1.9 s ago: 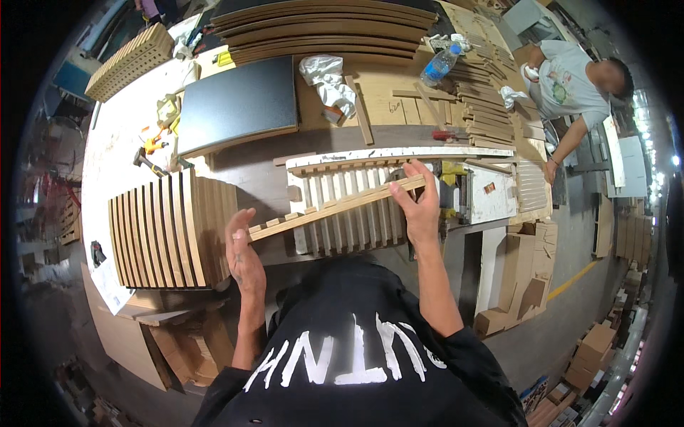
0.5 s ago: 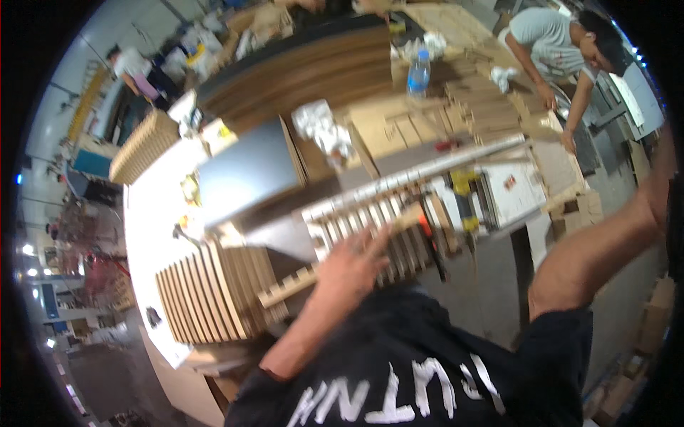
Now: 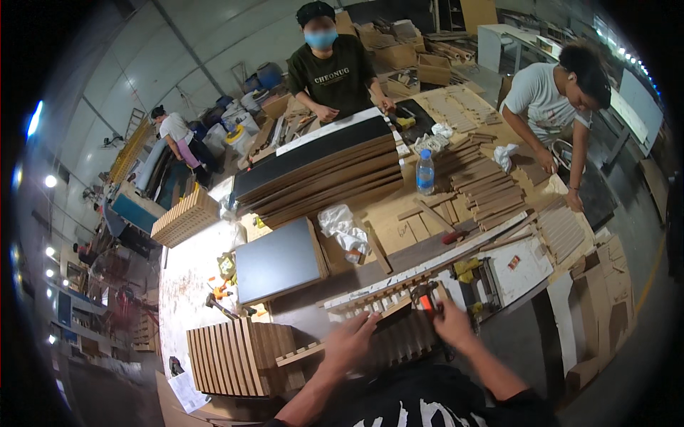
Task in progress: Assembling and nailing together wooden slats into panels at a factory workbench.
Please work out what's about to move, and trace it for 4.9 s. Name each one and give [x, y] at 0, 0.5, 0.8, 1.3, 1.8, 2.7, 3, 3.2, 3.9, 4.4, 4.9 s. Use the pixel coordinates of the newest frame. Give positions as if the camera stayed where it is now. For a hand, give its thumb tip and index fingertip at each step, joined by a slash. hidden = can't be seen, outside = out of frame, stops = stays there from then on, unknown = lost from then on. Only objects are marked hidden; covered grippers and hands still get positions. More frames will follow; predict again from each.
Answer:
slatted wooden panel with black backing: [369, 331] [370, 343] [364, 331] [355, 325] [354, 323] [357, 331] [352, 337] [356, 329] [384, 322] [369, 371] [351, 388]
claw hammer with orange and black handle: [429, 307] [425, 311] [425, 302] [501, 284] [494, 283] stops
left hand: [372, 329]/[376, 317] [372, 335]/[374, 325] [368, 325]/[368, 317] [364, 322]/[365, 311] [366, 322]/[367, 310] [372, 330]/[368, 300] [355, 343]/[347, 327] [356, 339]/[355, 322] [392, 331]/[401, 314] [374, 379]/[359, 370] [359, 403]/[338, 395]
right hand: [436, 313]/[437, 301] [431, 330]/[431, 314] [432, 322]/[434, 309] [501, 291]/[505, 284] [438, 289]/[439, 274] [409, 319]/[411, 290] [406, 320]/[403, 304] [416, 318]/[411, 302] [453, 324]/[454, 307] [398, 337]/[380, 316] [357, 347]/[339, 338]

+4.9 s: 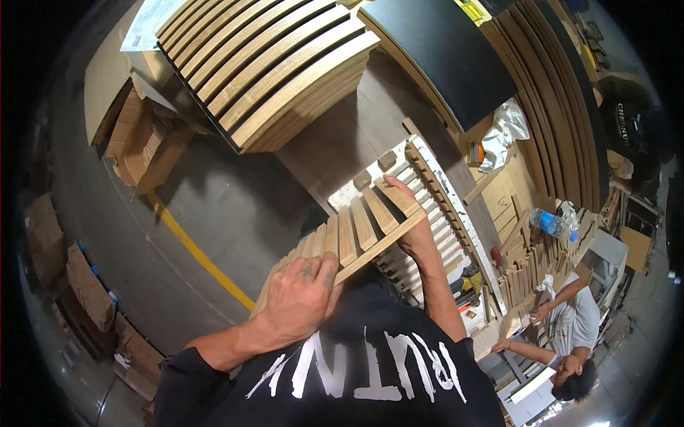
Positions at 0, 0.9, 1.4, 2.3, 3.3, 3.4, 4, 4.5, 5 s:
slatted wooden panel with black backing: [337, 246] [333, 224] [329, 219] [340, 218] [341, 230] [342, 231] [338, 232] [356, 224] [419, 252]
claw hammer with orange and black handle: [466, 307] [466, 307] [466, 307] [463, 315] [465, 250] [447, 238] [429, 229] [445, 239] [464, 313]
left hand: [335, 285]/[334, 259] [317, 261]/[316, 216] [306, 242]/[325, 205] [317, 243]/[342, 205] [332, 265]/[369, 226] [332, 264]/[368, 224] [339, 261]/[375, 219] [324, 258]/[362, 217] [372, 260]/[428, 201]
right hand: [385, 209]/[388, 180] [373, 208]/[368, 179] [361, 202]/[363, 173] [462, 311]/[462, 310] [450, 257]/[457, 243] [434, 248]/[443, 228] [421, 243]/[429, 227] [433, 255]/[445, 232] [461, 314]/[469, 314]

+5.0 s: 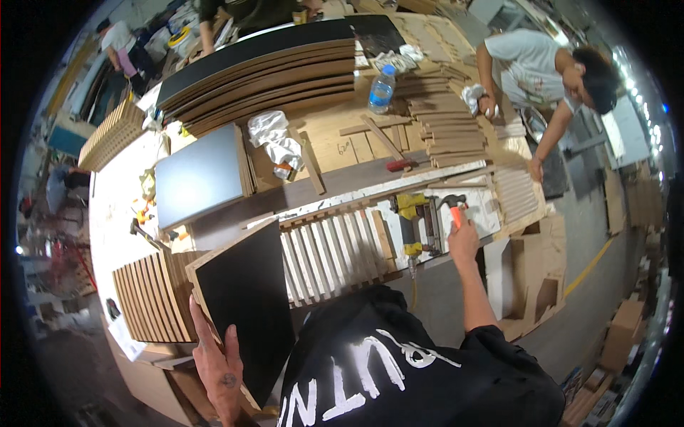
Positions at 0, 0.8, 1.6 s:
slatted wooden panel with black backing: [246, 299] [307, 279] [309, 254]
claw hammer with orange and black handle: [457, 219] [458, 233] hidden
left hand: [229, 330]/[190, 298] [326, 318]/[360, 290] [235, 271]/[226, 253]
right hand: [452, 224]/[459, 214] [408, 226]/[368, 220] [401, 233]/[402, 201]

